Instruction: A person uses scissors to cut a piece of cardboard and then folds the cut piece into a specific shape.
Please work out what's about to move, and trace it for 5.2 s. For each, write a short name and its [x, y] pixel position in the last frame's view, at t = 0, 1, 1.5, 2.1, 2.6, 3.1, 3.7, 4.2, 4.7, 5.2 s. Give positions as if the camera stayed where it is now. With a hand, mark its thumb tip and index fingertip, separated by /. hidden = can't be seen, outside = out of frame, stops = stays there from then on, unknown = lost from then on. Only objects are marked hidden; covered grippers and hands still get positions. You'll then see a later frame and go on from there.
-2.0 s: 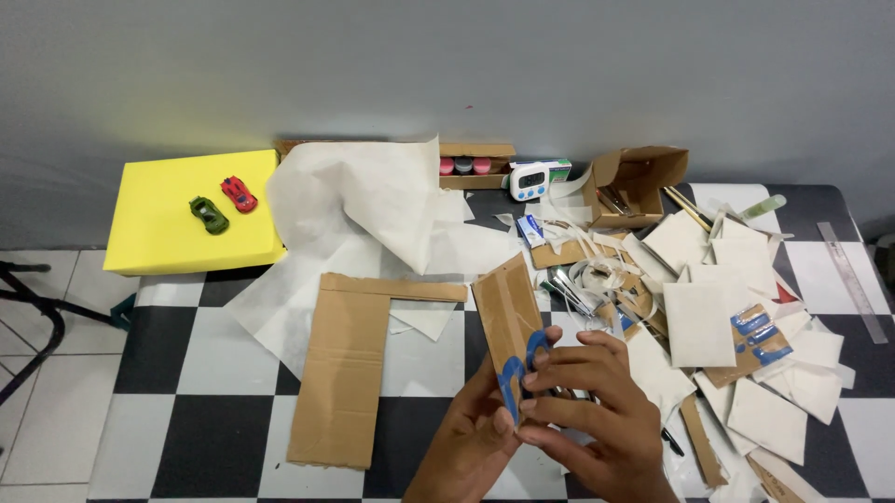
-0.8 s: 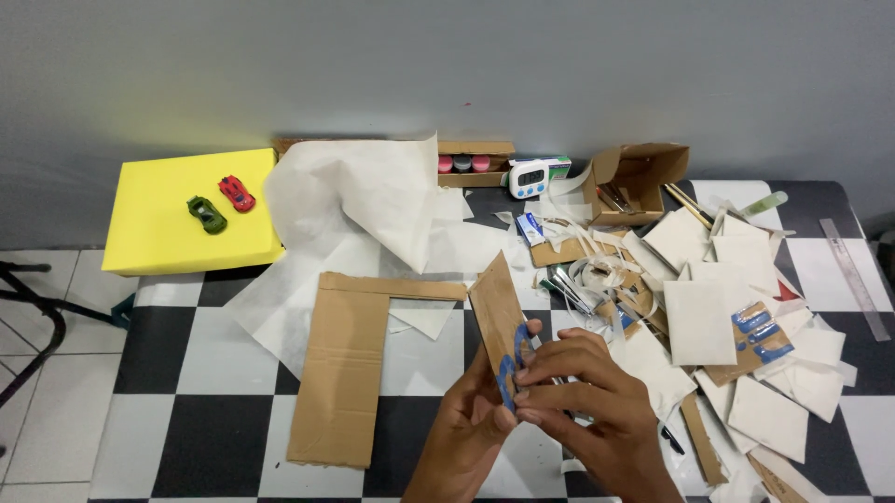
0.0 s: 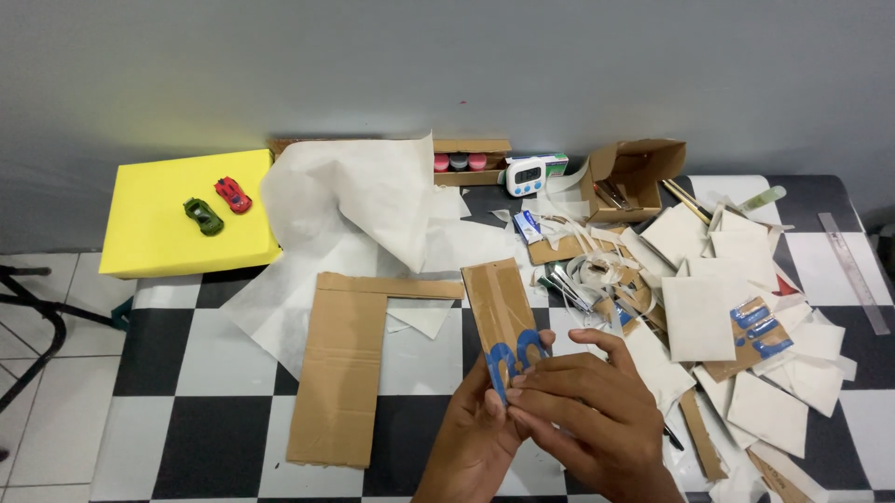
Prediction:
small taped cardboard piece with blue letters: [506, 327] [526, 407] [532, 415] [531, 416] [532, 406] [535, 410] stops
left hand: [494, 388]/[527, 335] [513, 408]/[520, 404] [521, 416]/[525, 409] [521, 408]/[523, 405] [514, 391]/[511, 405] [512, 385]/[514, 397] [512, 390]/[511, 395] [512, 393]/[511, 398] [510, 393]/[509, 404] [519, 401]/[518, 400]
right hand: [512, 409]/[512, 397] [536, 409]/[534, 401] [548, 417]/[540, 413] [548, 400]/[534, 396] [534, 385]/[527, 381] [532, 376]/[526, 372] [533, 379]/[523, 373] [531, 383]/[524, 379] [533, 382]/[530, 387] [539, 396]/[532, 392]

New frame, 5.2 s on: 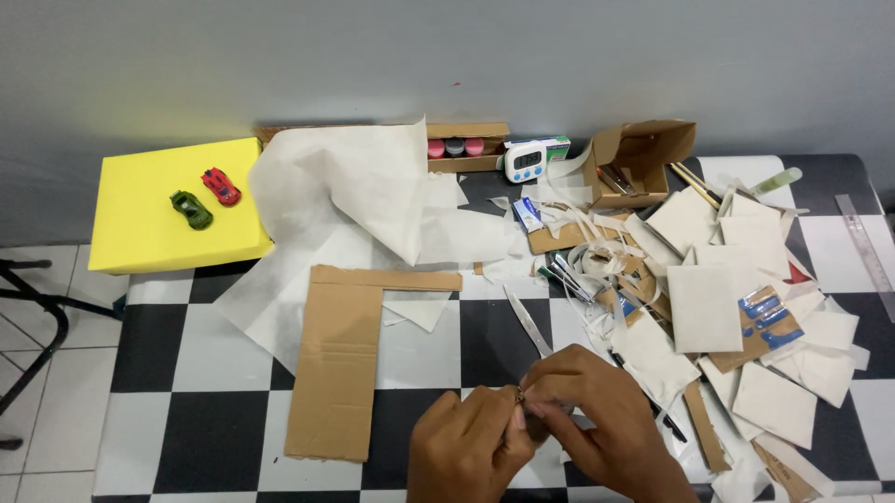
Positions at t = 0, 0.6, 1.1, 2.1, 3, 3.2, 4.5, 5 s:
small taped cardboard piece with blue letters: [531, 422] [532, 424] [528, 424] [539, 469] [555, 378] [552, 379] [513, 367] [510, 360]
left hand: [516, 406]/[515, 403] [520, 411]/[514, 423] [513, 417]/[522, 407] [513, 451]/[512, 456] [516, 427]/[524, 438] [517, 429]/[525, 437] [508, 418]/[511, 428] [510, 421]/[515, 420]
right hand: [537, 402]/[530, 397] [529, 403]/[538, 407] [531, 410]/[533, 400] [541, 445]/[532, 435] [556, 435]/[542, 433] [561, 441]/[540, 432] [530, 430]/[526, 410] [530, 420]/[532, 410]

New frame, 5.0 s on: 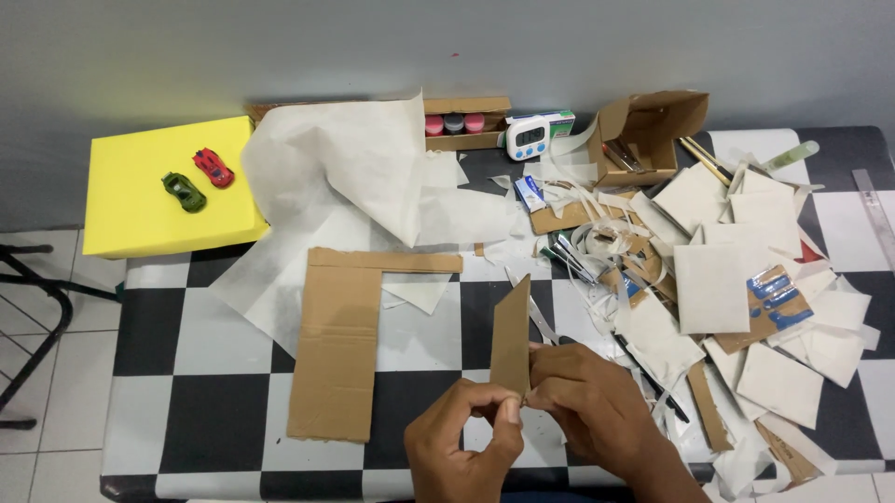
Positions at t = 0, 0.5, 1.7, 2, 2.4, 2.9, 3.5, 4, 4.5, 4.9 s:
small taped cardboard piece with blue letters: [510, 342] [505, 336] [518, 329] [497, 318] [502, 328] [516, 340] [534, 440] [548, 440] [541, 436] [548, 413]
left hand: [511, 404]/[516, 403] [514, 402]/[518, 396] [504, 368]/[501, 384] [474, 362]/[472, 378] [470, 368]/[476, 373] [485, 383]/[508, 354] [513, 434]/[513, 387] [541, 438]/[529, 398] [533, 424]/[542, 382] [525, 416]/[547, 374]
right hand: [530, 403]/[533, 392] [540, 398]/[528, 387] [515, 399]/[517, 388] [557, 363]/[558, 334] [558, 396]/[557, 359] [567, 402]/[572, 362] [563, 382]/[549, 350] [561, 398]/[562, 379] [570, 424]/[557, 401] [553, 397]/[566, 385]

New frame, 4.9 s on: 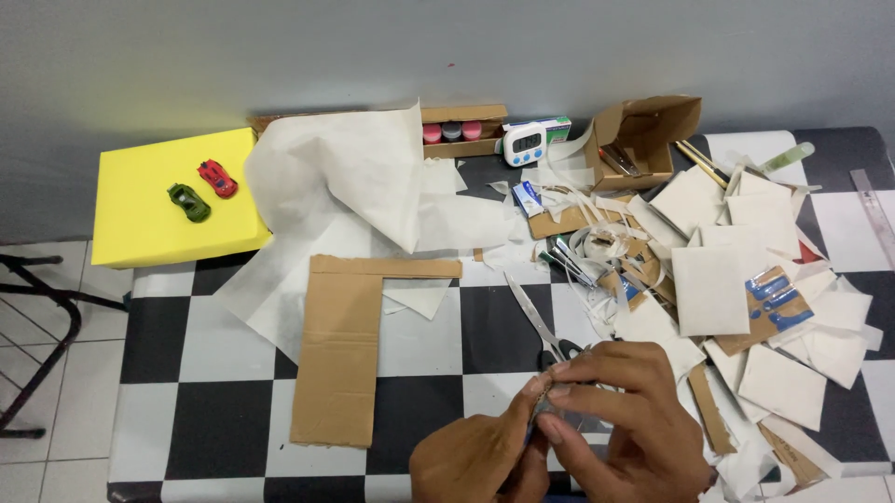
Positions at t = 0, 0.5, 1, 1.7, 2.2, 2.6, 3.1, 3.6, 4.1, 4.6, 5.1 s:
small taped cardboard piece with blue letters: [540, 419] [545, 377] [543, 371] [510, 371] [489, 377] [463, 365] [489, 365] [510, 375] [507, 363] [487, 371] [478, 375]
thin black pen-like tool: [657, 398] [657, 398] [657, 398] [657, 398] [657, 398] [657, 398] [600, 353] [572, 341] [677, 401] [565, 442] [566, 442]
left hand: [518, 422]/[538, 380] [517, 407]/[530, 373] [521, 403]/[529, 367] [494, 359]/[495, 316] [484, 396]/[461, 315] [475, 389]/[416, 305] [502, 389]/[453, 299] [529, 405]/[482, 313] [557, 405]/[485, 353] [510, 378]/[467, 368] [507, 379]/[458, 366]
right hand: [545, 403]/[556, 391] [542, 400]/[546, 393] [542, 392]/[545, 387] [516, 366]/[506, 355] [560, 361]/[561, 351] [626, 361]/[634, 351] [604, 357]/[610, 346] [623, 338]/[603, 324] [599, 400]/[582, 381] [522, 450]/[542, 433] [524, 443]/[536, 425]

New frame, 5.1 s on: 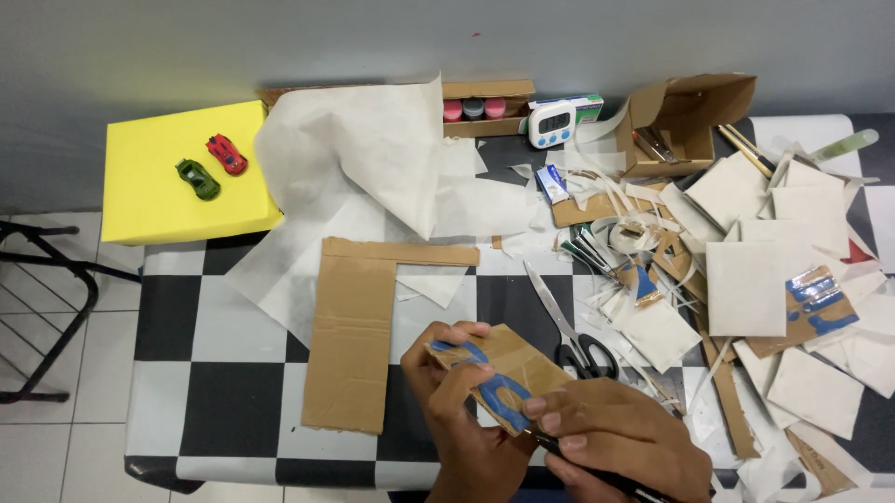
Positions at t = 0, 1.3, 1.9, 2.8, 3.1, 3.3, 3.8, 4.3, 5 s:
small taped cardboard piece with blue letters: [502, 377] [492, 371] [495, 370] [516, 380] [508, 380] [512, 379] [513, 372] [522, 365] [555, 342]
thin black pen-like tool: [615, 479] [589, 482] [594, 481] [591, 465] [579, 458] [582, 456] [590, 467] [596, 449] [591, 421]
left hand: [533, 382]/[482, 368] [524, 374]/[476, 369] [529, 375]/[500, 371] [541, 405]/[502, 398] [544, 415]/[504, 402] [547, 424]/[507, 402] [547, 396]/[511, 382] [554, 408]/[519, 388] [523, 375]/[536, 346]
right hand: [550, 453]/[566, 438] [530, 444]/[553, 429] [535, 436]/[557, 430] [527, 462]/[536, 429] [529, 465]/[529, 436] [530, 455]/[527, 433] [532, 435]/[539, 436] [537, 420]/[536, 431] [540, 369]/[542, 377]

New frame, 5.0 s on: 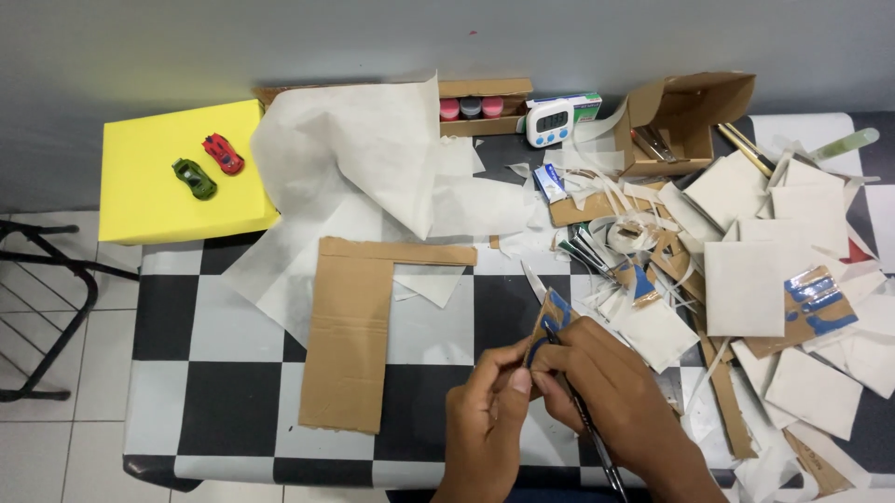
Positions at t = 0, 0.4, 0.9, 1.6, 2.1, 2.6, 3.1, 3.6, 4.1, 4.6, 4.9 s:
small taped cardboard piece with blue letters: [554, 340] [558, 335] [553, 333] [539, 308] [549, 321] [546, 325] [550, 338] [536, 358] [530, 371] [516, 353] [523, 339]
thin black pen-like tool: [587, 423] [588, 422] [587, 417] [615, 375] hidden hidden hidden hidden hidden hidden hidden
left hand: [522, 372]/[535, 343] [522, 367]/[529, 372] [510, 359]/[511, 363] [487, 337]/[477, 311] [499, 364]/[494, 329] [508, 362]/[504, 346] [503, 372]/[501, 388] [511, 364]/[521, 366] [510, 379]/[511, 372] [482, 349]/[477, 355] [484, 350]/[483, 334]
right hand: [538, 367]/[541, 374] [539, 363]/[542, 362] [542, 359]/[542, 351] [591, 362]/[610, 340] [515, 359]/[518, 351] [514, 362]/[521, 362] [553, 352]/[557, 356] [538, 358]/[539, 362] [564, 354]/[559, 353] [553, 364]/[520, 365] [523, 388]/[528, 368]

